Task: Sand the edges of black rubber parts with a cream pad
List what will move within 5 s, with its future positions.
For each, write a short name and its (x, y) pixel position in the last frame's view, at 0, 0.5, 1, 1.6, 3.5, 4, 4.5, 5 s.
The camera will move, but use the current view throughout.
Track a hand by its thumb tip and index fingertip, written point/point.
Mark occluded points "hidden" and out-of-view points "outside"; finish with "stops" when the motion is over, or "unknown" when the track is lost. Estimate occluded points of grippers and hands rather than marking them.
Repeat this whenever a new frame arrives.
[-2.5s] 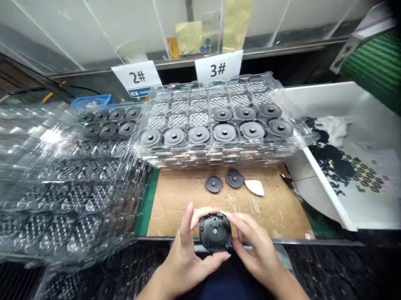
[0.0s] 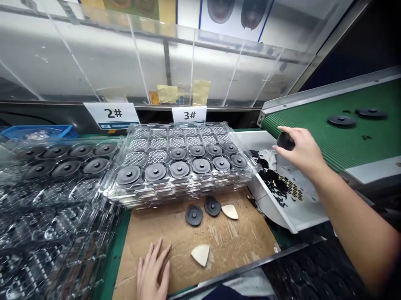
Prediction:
black rubber disc: (286, 141) (207, 260) (223, 269) (186, 251) (217, 297) (207, 258) hidden hidden
cream wedge-shaped pad: (201, 254) (201, 254) (201, 254) (203, 255) (211, 237) (212, 242) (206, 255) (191, 289)
left hand: (166, 261)/(171, 247) (194, 230)/(211, 219) (212, 245)/(227, 235) (171, 252)/(183, 236) (218, 279)/(228, 265) (196, 257)/(211, 239) unknown
right hand: (273, 146)/(278, 131) (214, 298)/(209, 229) outside/(217, 244) (206, 260)/(198, 243) (215, 240)/(204, 246) (214, 246)/(208, 233) (221, 267)/(203, 271) (204, 287)/(190, 292)

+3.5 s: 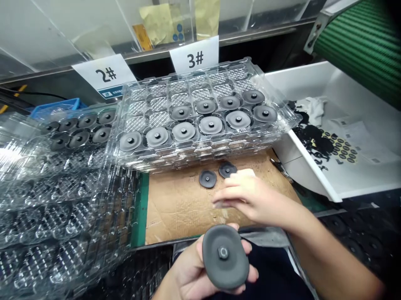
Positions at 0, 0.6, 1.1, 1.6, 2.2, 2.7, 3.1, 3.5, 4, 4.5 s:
black rubber disc: (224, 257) (215, 222) hidden hidden (210, 220) (202, 209) (204, 228) (202, 229) (203, 253) (196, 244)
cream wedge-shaped pad: (221, 203) (226, 202) (217, 216) (192, 257) (235, 197) (219, 201) (200, 207) (234, 218) (209, 237) (171, 245)
left hand: (225, 245)/(239, 232) (201, 224)/(220, 205) unknown
right hand: (225, 206)/(213, 211) (227, 206)/(222, 195) (226, 247)/(202, 246) (204, 260)/(188, 262) (235, 201)/(226, 190) (208, 231)/(190, 223) (224, 208)/(203, 210) (238, 211)/(230, 207) (215, 244)/(192, 250) (208, 262)/(182, 257)

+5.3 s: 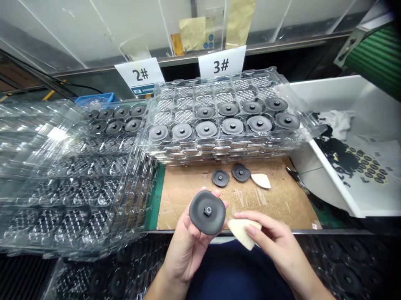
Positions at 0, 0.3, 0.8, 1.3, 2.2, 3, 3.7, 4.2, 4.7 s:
black rubber disc: (207, 212) (212, 216) (205, 207) (211, 203) (223, 221) (222, 219) (220, 218) (218, 223) (230, 245)
cream wedge-shaped pad: (244, 232) (215, 227) (235, 239) (241, 198) (213, 196) (230, 203) (238, 207) (211, 205) (220, 229)
left hand: (202, 225)/(203, 190) (215, 227)/(204, 194) (205, 219)/(198, 188) (209, 213)/(203, 186) (227, 228)/(225, 198) unknown
right hand: (246, 227)/(236, 218) (243, 241)/(226, 226) (236, 231)/(221, 229) (240, 205)/(231, 188) (234, 199)/(217, 200) (251, 221)/(228, 217) (241, 205)/(234, 201) (222, 212)/(207, 204) (234, 234)/(216, 240)

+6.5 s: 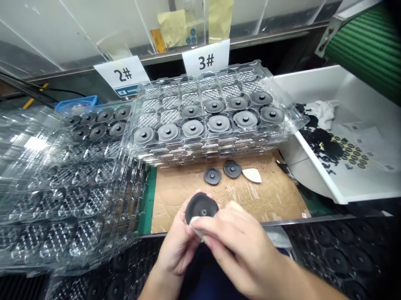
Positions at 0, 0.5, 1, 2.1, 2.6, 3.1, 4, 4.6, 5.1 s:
black rubber disc: (202, 212) (209, 224) (210, 247) (192, 206) (204, 216) (209, 236) (218, 224) (218, 223) (225, 226)
cream wedge-shaped pad: (199, 227) (224, 219) hidden (191, 222) (218, 206) (223, 202) (227, 199) stops
left hand: (205, 222)/(201, 193) (212, 238)/(206, 197) (208, 234)/(216, 210) (186, 216)/(187, 191) (196, 224)/(191, 189) (204, 235)/(214, 206) (195, 224)/(220, 201) (196, 219)/(219, 198) (233, 246)/(204, 199)
right hand: (211, 238)/(194, 230) (234, 225)/(217, 215) (206, 237)/(188, 241) (197, 225)/(180, 218) (226, 211)/(211, 203) (211, 231)/(190, 232) (259, 237)/(234, 203) (254, 205)/(245, 195) (246, 223)/(240, 209)

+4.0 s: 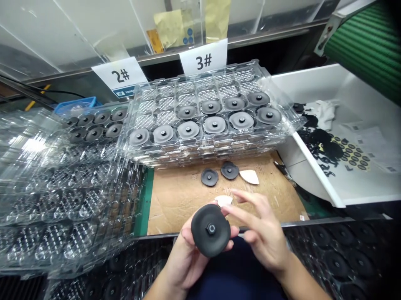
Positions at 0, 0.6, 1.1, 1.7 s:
black rubber disc: (211, 230) (210, 229) (218, 232) (209, 243)
left hand: (187, 229)/(214, 206) (187, 224)/(213, 203) (226, 252)/(195, 204) (222, 271)/(192, 195)
right hand: (251, 244)/(227, 208) (249, 210)/(241, 199) (239, 228)/(234, 214) (219, 253)/(211, 237)

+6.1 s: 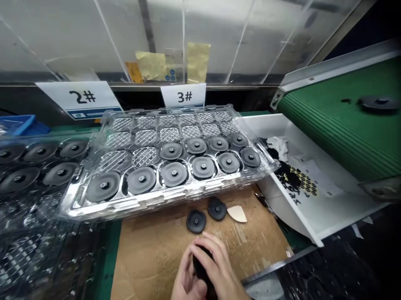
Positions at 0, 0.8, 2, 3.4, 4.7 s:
black rubber disc: (203, 263) (184, 274) outside outside outside
cream wedge-shaped pad: hidden (200, 261) hidden outside outside
left hand: (196, 273)/(198, 242) (174, 295)/(174, 251) outside/(196, 280) outside/(174, 274) outside/(172, 295)
right hand: (197, 289)/(193, 251) (203, 273)/(193, 254) outside outside outside

